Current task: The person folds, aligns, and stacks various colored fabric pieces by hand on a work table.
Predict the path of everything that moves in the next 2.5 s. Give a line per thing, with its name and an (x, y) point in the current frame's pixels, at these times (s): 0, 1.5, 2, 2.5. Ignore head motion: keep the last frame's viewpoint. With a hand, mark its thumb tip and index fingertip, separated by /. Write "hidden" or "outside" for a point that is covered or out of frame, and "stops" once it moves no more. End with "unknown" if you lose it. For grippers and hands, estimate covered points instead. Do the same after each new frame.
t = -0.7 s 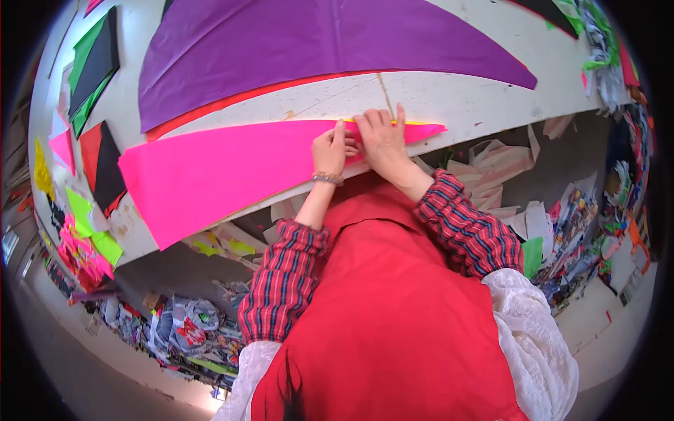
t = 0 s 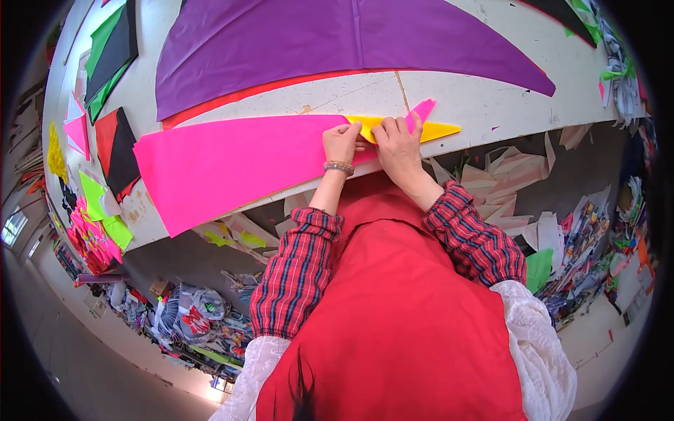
long pink fabric panels: (242, 166) (245, 162) (242, 162) (175, 200)
left hand: (357, 123)/(359, 132) (354, 126)/(357, 134) (349, 125)/(356, 134) (249, 194)/(270, 191)
right hand: (382, 137)/(379, 125) (377, 146)/(378, 140) (384, 147)/(382, 140) (275, 249)/(267, 246)

